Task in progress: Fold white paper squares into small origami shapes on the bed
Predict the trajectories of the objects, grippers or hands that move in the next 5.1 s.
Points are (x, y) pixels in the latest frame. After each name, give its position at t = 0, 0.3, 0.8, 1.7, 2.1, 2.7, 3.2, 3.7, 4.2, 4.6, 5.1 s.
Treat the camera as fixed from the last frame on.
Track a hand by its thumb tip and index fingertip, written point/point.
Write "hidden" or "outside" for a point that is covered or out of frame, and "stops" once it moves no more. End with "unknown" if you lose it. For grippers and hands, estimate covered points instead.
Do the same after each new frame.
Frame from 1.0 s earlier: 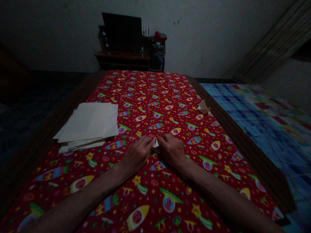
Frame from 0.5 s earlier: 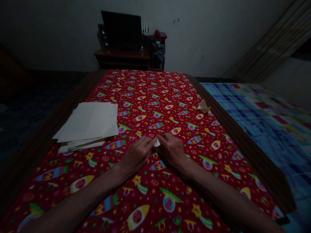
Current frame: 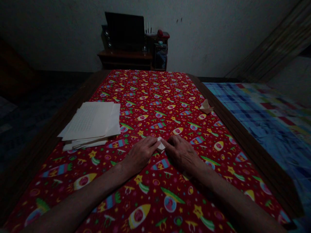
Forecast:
left hand: (156, 150)/(162, 143) (152, 154)/(161, 147) (154, 159)/(164, 153) (147, 160)/(163, 153) (151, 153)/(161, 146) (159, 145)/(157, 145) (161, 142)/(164, 139) (158, 139)/(154, 142) stops
right hand: (169, 148)/(161, 139) (165, 155)/(160, 145) (167, 155)/(161, 148) (167, 157)/(163, 151) (165, 149)/(162, 144) (162, 148)/(166, 147) (161, 144)/(161, 151) (161, 138)/(159, 144) (159, 141)/(159, 145) (161, 141)/(161, 143) (161, 142)/(162, 143)

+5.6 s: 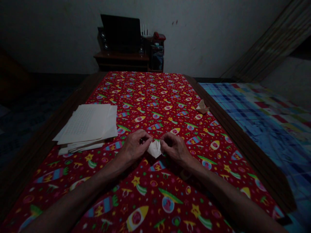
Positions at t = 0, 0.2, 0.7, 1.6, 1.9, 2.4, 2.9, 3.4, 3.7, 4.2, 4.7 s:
small white origami piece: (155, 149) (155, 145) (154, 143) (153, 142) (152, 143) (151, 143) (152, 144) (151, 143) (150, 142) (151, 143) (155, 130)
right hand: (162, 142)/(162, 145) (165, 139)/(164, 140) (166, 143)/(165, 144) (160, 139)/(159, 143) (158, 139)/(154, 136) (152, 144)/(156, 144) (153, 140)/(153, 141) (153, 144)/(154, 148) (157, 146)/(152, 145) (156, 148)/(151, 148) (157, 135)/(155, 137)

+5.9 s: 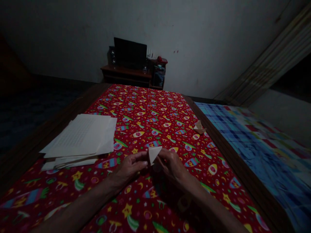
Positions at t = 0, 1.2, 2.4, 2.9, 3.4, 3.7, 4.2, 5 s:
small white origami piece: (154, 154) (202, 119) hidden (196, 128) stops
left hand: (150, 162)/(154, 153) (148, 160)/(153, 154) (148, 161)/(153, 157) (147, 160)/(153, 157) (88, 154)/(91, 143) (90, 154)/(93, 140) (97, 156)/(96, 140) (94, 151)/(93, 146)
right hand: (155, 158)/(151, 164) (202, 113)/(205, 115) unknown

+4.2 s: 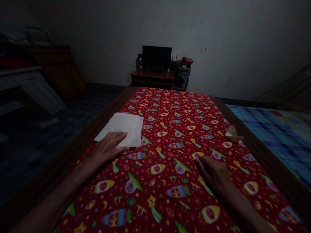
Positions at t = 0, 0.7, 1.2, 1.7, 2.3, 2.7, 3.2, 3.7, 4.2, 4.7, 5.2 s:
left hand: (129, 148)/(127, 135) (126, 143)/(125, 139) (124, 141)/(122, 143) (134, 155)/(134, 145) (128, 155)/(132, 144) (101, 133)/(101, 133) (115, 153)/(116, 138) (116, 150)/(118, 142) (119, 145)/(118, 148) (120, 148)/(120, 147) (116, 154)/(121, 144)
right hand: (197, 162)/(201, 167) (198, 162)/(200, 167) (198, 162)/(200, 167) (198, 161)/(200, 167) (197, 162)/(201, 168) (197, 163)/(199, 166) (198, 163)/(200, 166) (197, 163)/(200, 166) (193, 161)/(197, 166) (130, 151)/(130, 147) (130, 150)/(132, 148)

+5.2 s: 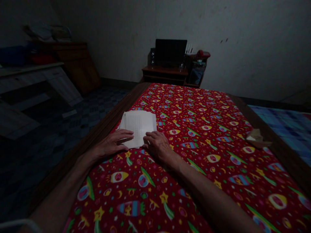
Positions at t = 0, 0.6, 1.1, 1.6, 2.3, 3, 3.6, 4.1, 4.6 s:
white paper sheet: (139, 129) (139, 128) (139, 129) (139, 129) (148, 135) (187, 165) (187, 168) (185, 163) (183, 158)
left hand: (129, 148)/(134, 139) (129, 147)/(136, 140) (128, 147)/(137, 139) (129, 147)/(135, 140) (140, 148)/(147, 144) (173, 168)/(176, 167) (174, 182)/(176, 177) (166, 170)/(169, 171) (165, 152)/(161, 154)
right hand: (143, 145)/(145, 143) (142, 146)/(146, 145) (142, 146)/(147, 146) (142, 147)/(146, 145) (161, 150)/(157, 148) (212, 186)/(203, 180) (212, 175)/(205, 170) (213, 186)/(206, 184) (209, 165)/(208, 171)

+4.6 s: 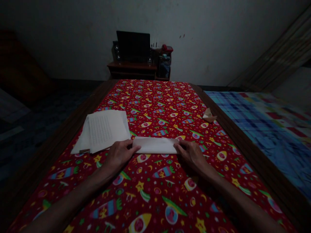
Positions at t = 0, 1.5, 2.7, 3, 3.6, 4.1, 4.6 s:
white paper sheet: (156, 146) (168, 159) (158, 147) (161, 146) (158, 146) stops
left hand: (138, 145)/(135, 149) (155, 152)/(158, 155) (146, 148)/(141, 157) (156, 153)/(158, 142) (163, 164)/(166, 151) (163, 163)/(166, 151) (159, 168)/(163, 153)
right hand: (177, 145)/(177, 150) (192, 166)/(186, 161) (170, 144)/(173, 150) (171, 143)/(173, 150) (170, 141)/(174, 150) (172, 139)/(174, 142) (171, 177)/(168, 156)

